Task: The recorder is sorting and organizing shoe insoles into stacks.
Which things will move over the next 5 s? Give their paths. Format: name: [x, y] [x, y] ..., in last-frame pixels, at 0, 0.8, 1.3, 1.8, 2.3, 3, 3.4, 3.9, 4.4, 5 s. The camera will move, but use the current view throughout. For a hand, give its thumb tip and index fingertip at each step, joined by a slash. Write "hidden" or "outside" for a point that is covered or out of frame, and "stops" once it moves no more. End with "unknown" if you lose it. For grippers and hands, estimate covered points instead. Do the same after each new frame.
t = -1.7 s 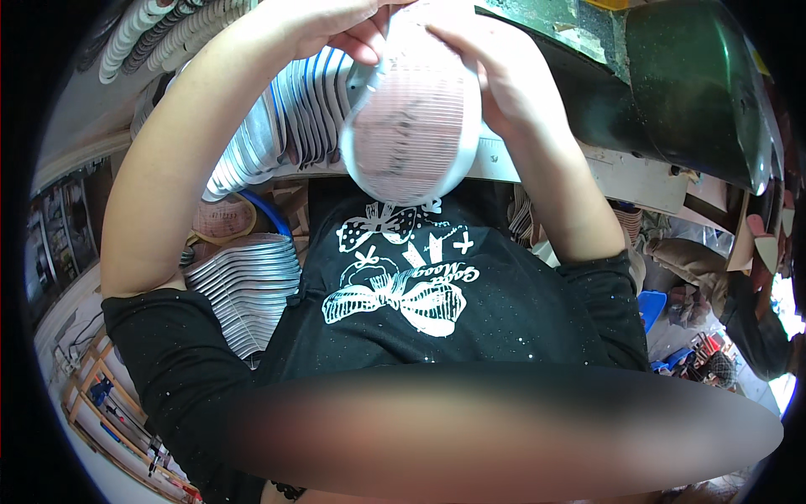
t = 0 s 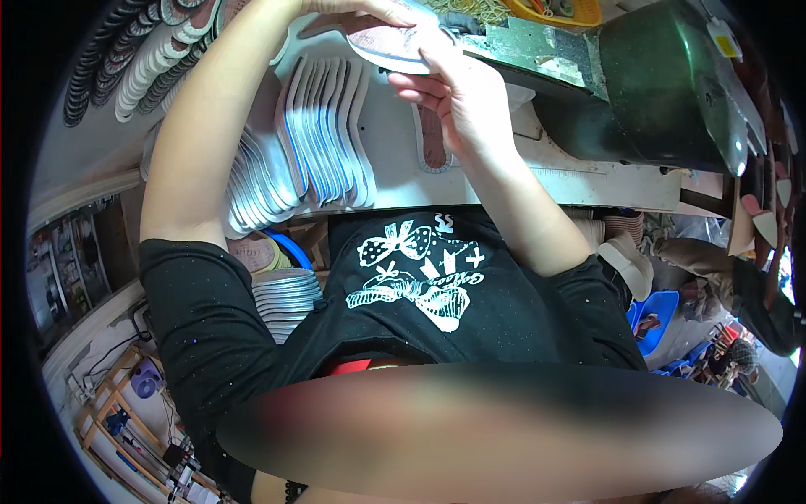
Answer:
pink plaid insole with pale edging: [378, 35] [361, 57] [351, 75] [415, 117] [435, 97] [394, 87] [391, 118] [402, 105] [406, 136] [395, 121]
left hand: [408, 30]/[395, 18] [396, 33]/[368, 33] [392, 38]/[360, 48] [410, 40]/[385, 64] [416, 47]/[391, 62] [366, 13]/[392, 13] [397, 102]/[414, 89] [417, 129]/[420, 114] [401, 115]/[424, 100] [403, 119]/[411, 105]
right hand: [437, 46]/[414, 45] [447, 35]/[420, 38] [439, 37]/[420, 41] [415, 96]/[413, 94] [454, 102]/[450, 117] [431, 128]/[426, 150] [439, 114]/[442, 106] [443, 127]/[452, 125] [459, 120]/[457, 115] [444, 118]/[457, 120]

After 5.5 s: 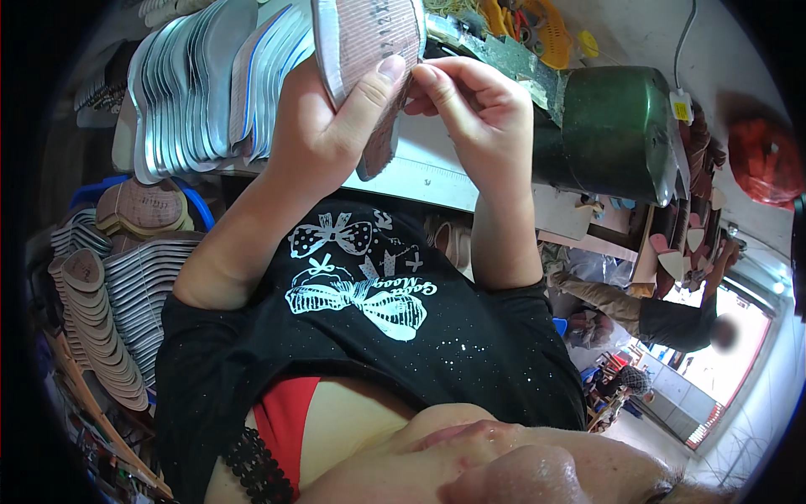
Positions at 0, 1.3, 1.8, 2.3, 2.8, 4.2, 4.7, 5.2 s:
pink plaid insole with pale edging: [375, 73] [400, 69] [429, 40] [359, 64] [330, 54] [367, 86] stops
pink plaid insole with pale edging: hidden hidden hidden hidden hidden [306, 94] [316, 92] [351, 128]
left hand: [395, 66]/[402, 69] [403, 5]/[403, 3] outside [350, 9]/[340, 25] [339, 12]/outside [290, 116]/[291, 71] [303, 113]/[303, 73] [296, 115]/[297, 86]
right hand: [414, 78]/[416, 75] [422, 115]/[395, 123] [450, 72]/[426, 78] [360, 134]/[374, 139] [332, 138]/[359, 142] [296, 135]/[297, 138] [311, 130]/[319, 141] [365, 171]/[381, 162]

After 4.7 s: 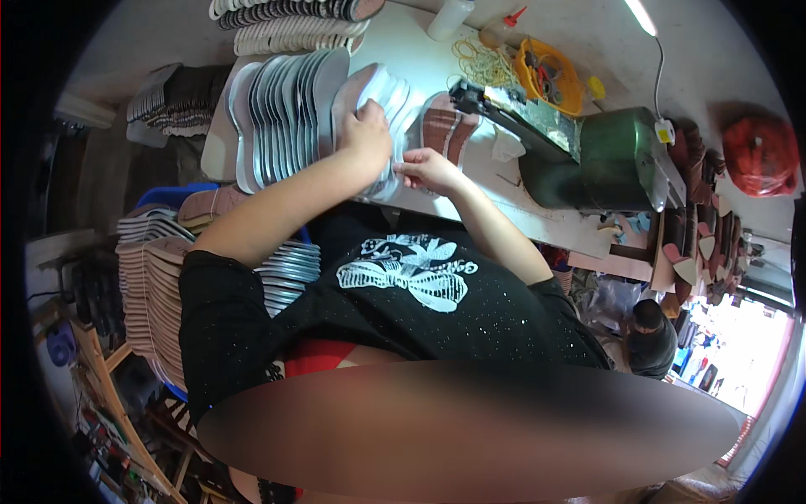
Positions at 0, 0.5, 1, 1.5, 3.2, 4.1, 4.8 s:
pink plaid insole with pale edging: [397, 136] [432, 166] [463, 170] [475, 172] [476, 107] [466, 86] [445, 76]
left hand: [386, 152]/[385, 120] [383, 153]/[381, 130] [466, 118]/[466, 109] [492, 122]/[493, 112] [470, 65]/[457, 58] [476, 80]/[463, 68] [471, 80]/[451, 75]
right hand: [393, 167]/[399, 176] [449, 197]/[458, 192] [488, 216]/[478, 203] [494, 148]/[476, 141] [493, 146]/[471, 148] [498, 98]/[469, 93] [504, 93]/[478, 91]

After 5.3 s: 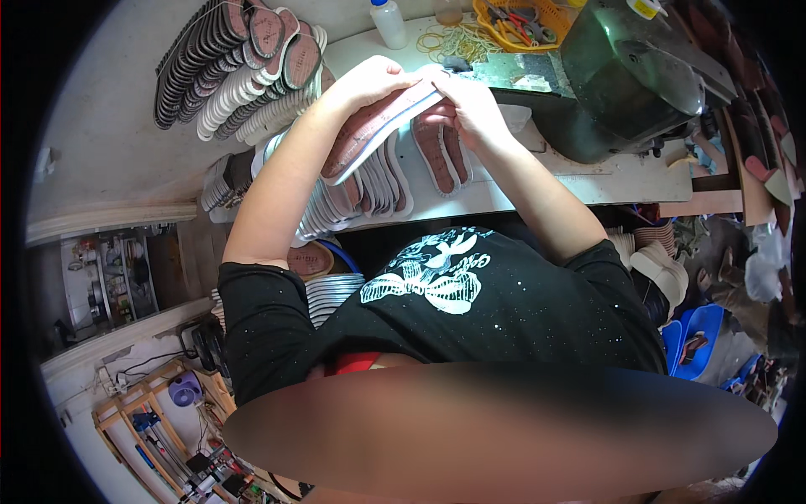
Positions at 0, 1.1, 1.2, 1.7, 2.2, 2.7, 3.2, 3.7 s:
pink plaid insole with pale edging: [375, 126] [424, 98] [423, 95] [421, 86] [401, 80] [415, 134] [434, 121] [433, 94]
left hand: [418, 83]/[401, 96] [430, 82]/[435, 77] [431, 80]/[435, 76] [428, 69]/[417, 50] [413, 71]/[399, 70] [426, 90]/[416, 108] [422, 90]/[407, 112] [415, 62]/[400, 84]
right hand: [438, 81]/[426, 82] [436, 99]/[429, 104] [436, 103]/[429, 109] [432, 107]/[420, 114] [442, 79]/[425, 94] [436, 93]/[433, 102] [434, 113]/[432, 123] [444, 115]/[441, 134]

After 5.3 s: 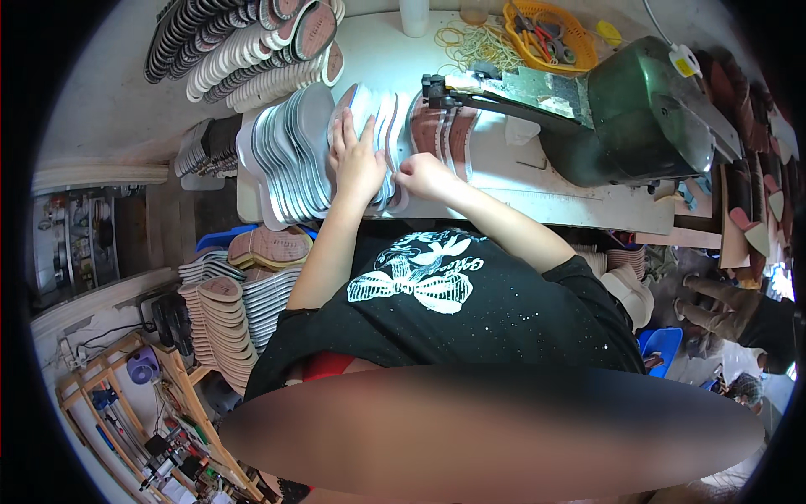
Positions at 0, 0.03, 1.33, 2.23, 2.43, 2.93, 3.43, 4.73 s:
pink plaid insole with pale edging: [397, 151] [397, 150] [429, 131] [446, 115] [454, 104] [448, 82] [435, 81] [396, 123]
left hand: [380, 153]/[373, 120] [380, 153]/[372, 120] [433, 112]/[423, 88] [433, 71]/[423, 65] [447, 62]/[429, 59] [442, 36]/[421, 38] [450, 73]/[438, 64] [447, 81]/[427, 94]
right hand: [398, 176]/[408, 180] [400, 176]/[409, 179] [445, 138]/[440, 136] [462, 95]/[463, 116] [482, 117]/[475, 130] [462, 111]/[446, 119] [464, 82]/[441, 93] [463, 86]/[448, 93]

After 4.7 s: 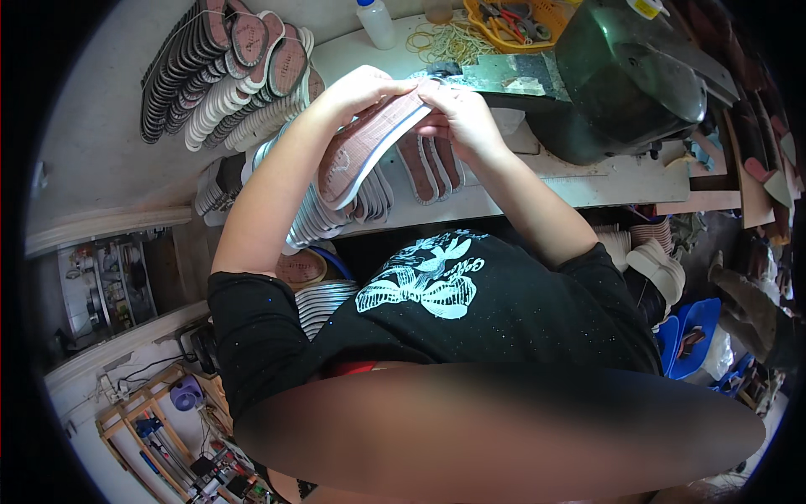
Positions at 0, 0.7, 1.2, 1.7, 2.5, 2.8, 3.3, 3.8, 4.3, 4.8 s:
pink plaid insole with pale edging: [374, 139] [427, 141] [417, 110] [412, 96] [403, 81] [386, 89] [368, 120] [420, 128] [426, 106] [394, 154]
left hand: [414, 88]/[400, 104] [417, 76]/[409, 102] [409, 52]/[390, 66] [416, 79]/[410, 79] [406, 77]/[406, 73] [403, 79]/[397, 82] [400, 88]/[382, 100] [416, 85]/[399, 120] [416, 71]/[393, 100] [335, 127]/[326, 131]
right hand: [427, 90]/[418, 99] [435, 115]/[428, 125] [430, 112]/[423, 120] [412, 127]/[405, 127] [423, 97]/[409, 101] [430, 88]/[414, 96] [426, 87]/[418, 97] [421, 123]/[423, 139] [449, 128]/[441, 148] [419, 175]/[427, 193]

